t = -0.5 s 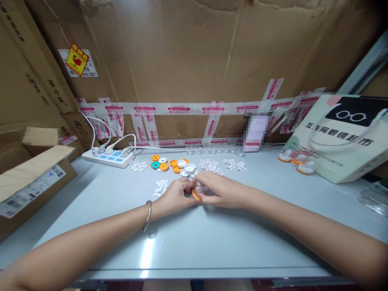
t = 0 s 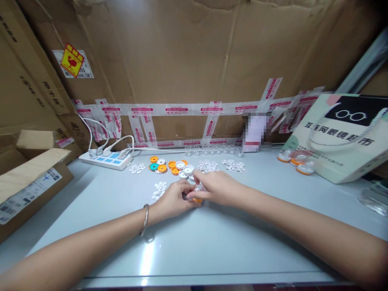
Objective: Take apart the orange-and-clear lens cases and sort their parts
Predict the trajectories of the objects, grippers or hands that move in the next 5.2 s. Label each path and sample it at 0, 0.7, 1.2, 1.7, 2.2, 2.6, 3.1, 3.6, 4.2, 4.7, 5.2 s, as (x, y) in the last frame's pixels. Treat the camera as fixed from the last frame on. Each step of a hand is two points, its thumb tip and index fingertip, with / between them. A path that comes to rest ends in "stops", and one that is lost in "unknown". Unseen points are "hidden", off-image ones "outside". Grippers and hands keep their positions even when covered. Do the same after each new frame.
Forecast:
clear plastic lens case cup: (198, 188) (212, 152) (231, 148) (230, 152) (230, 152) (230, 152) (230, 152) hidden hidden hidden hidden
white lens basket holder: (198, 192) (198, 192) (197, 192) (198, 192) (198, 190) (197, 187) (202, 170) (199, 146) (197, 158) (198, 164) (196, 159)
left hand: (200, 205)/(195, 203) (201, 205)/(201, 199) (200, 206)/(200, 198) (201, 205)/(200, 198) (200, 201)/(199, 198) (199, 202)/(200, 199) (201, 204)/(202, 185) (199, 154)/(203, 147) (194, 162)/(205, 158) (194, 166)/(197, 166) (192, 162)/(197, 161)
right hand: (193, 193)/(197, 186) (212, 157)/(211, 153) (229, 152)/(231, 148) (226, 149)/(230, 145) (196, 197)/(195, 195) (198, 191)/(192, 191) (201, 176)/(197, 165) (202, 149)/(210, 140) (199, 155)/(191, 160) (198, 165)/(188, 164) (194, 160)/(191, 160)

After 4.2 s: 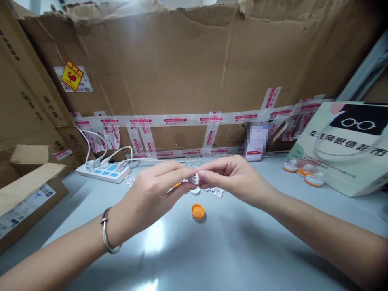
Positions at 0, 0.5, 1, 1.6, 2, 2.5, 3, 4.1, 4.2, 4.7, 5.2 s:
white lens basket holder: (196, 179) (198, 183) (195, 177) (192, 172) (193, 173) (205, 151) (202, 176) (198, 214) (199, 215) (200, 216) (200, 206)
left hand: (193, 184)/(205, 179) (193, 186)/(197, 185) (191, 182)/(196, 180) (190, 177)/(196, 172) (190, 178)/(193, 171) (206, 185)/(204, 185) (199, 174)/(202, 173) (197, 218)/(203, 213) (198, 218)/(204, 213) (198, 221)/(206, 214) (198, 218)/(201, 210)
right hand: (198, 175)/(189, 179) (198, 183)/(187, 183) (193, 178)/(190, 177) (192, 172)/(190, 175) (192, 173)/(193, 182) (210, 149)/(204, 149) (209, 178)/(201, 178) (199, 208)/(189, 210) (199, 209)/(188, 210) (201, 211)/(193, 214) (204, 206)/(204, 200)

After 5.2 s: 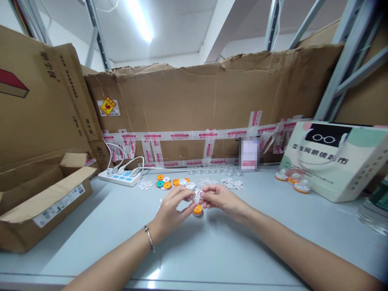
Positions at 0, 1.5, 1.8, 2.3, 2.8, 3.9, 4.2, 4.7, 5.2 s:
white lens basket holder: (196, 196) (192, 195) (193, 195) (235, 179) hidden hidden hidden hidden hidden
orange lens case cap: (198, 209) (198, 209) (198, 209) (196, 208) (197, 208) (201, 194) (194, 199) (190, 197) (191, 197)
left hand: (195, 203)/(196, 197) (193, 199)/(193, 195) (198, 201)/(194, 194) (199, 217)/(199, 200) (200, 219)/(197, 206) (198, 223)/(199, 216) (200, 226)/(201, 219) (199, 226)/(199, 220) (203, 226)/(196, 220)
right hand: (199, 195)/(200, 194) (210, 184)/(211, 183) (199, 203)/(191, 204) (233, 179)/(235, 180) (221, 178)/(223, 178) (201, 199)/(198, 194) (194, 204)/(191, 195) (198, 198)/(198, 199) (200, 220)/(198, 219)

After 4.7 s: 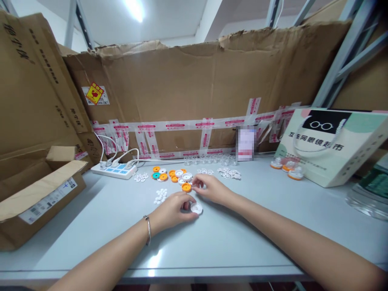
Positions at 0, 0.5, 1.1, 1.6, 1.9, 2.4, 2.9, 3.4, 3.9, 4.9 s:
left hand: (196, 215)/(195, 210) (199, 215)/(192, 209) (197, 208)/(195, 208) (192, 207)/(192, 210) (192, 206)/(191, 210) (161, 191)/(162, 194) (162, 193)/(161, 196) (198, 206)/(199, 205) (198, 206)/(197, 207) (157, 193)/(157, 195)
right hand: (194, 188)/(194, 189) (197, 210)/(195, 208) (199, 212)/(198, 206) (200, 213)/(199, 207) (202, 212)/(199, 206) (200, 212)/(197, 205) (200, 211)/(196, 205) (200, 214)/(197, 206) (200, 213)/(200, 206) (199, 213)/(195, 204)

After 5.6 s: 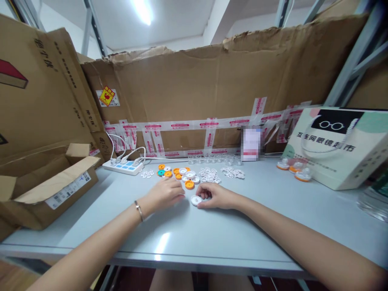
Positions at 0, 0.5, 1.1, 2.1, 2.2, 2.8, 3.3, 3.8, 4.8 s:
left hand: (183, 196)/(182, 196) (195, 200)/(192, 201) (197, 200)/(191, 203) (158, 181)/(160, 183) (145, 183)/(146, 185) (142, 189)/(143, 191) (143, 184)/(143, 186) (145, 188)/(142, 188) (197, 206)/(195, 200)

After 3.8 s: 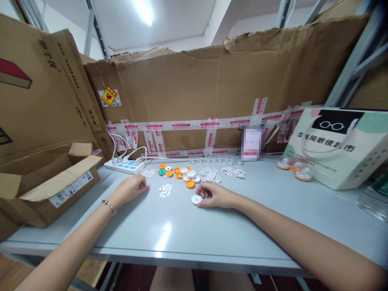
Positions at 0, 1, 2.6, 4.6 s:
white round gear housing: (196, 199) (196, 200) (184, 177) (186, 179)
flat white gear: hidden hidden (197, 201) (142, 174)
left hand: (147, 187)/(143, 187) (198, 205)/(196, 199) (182, 179)/(182, 176) (141, 178)/(143, 178)
right hand: (199, 207)/(198, 198) (204, 211)/(200, 196) (203, 208)/(201, 197) (290, 174)/(288, 170)

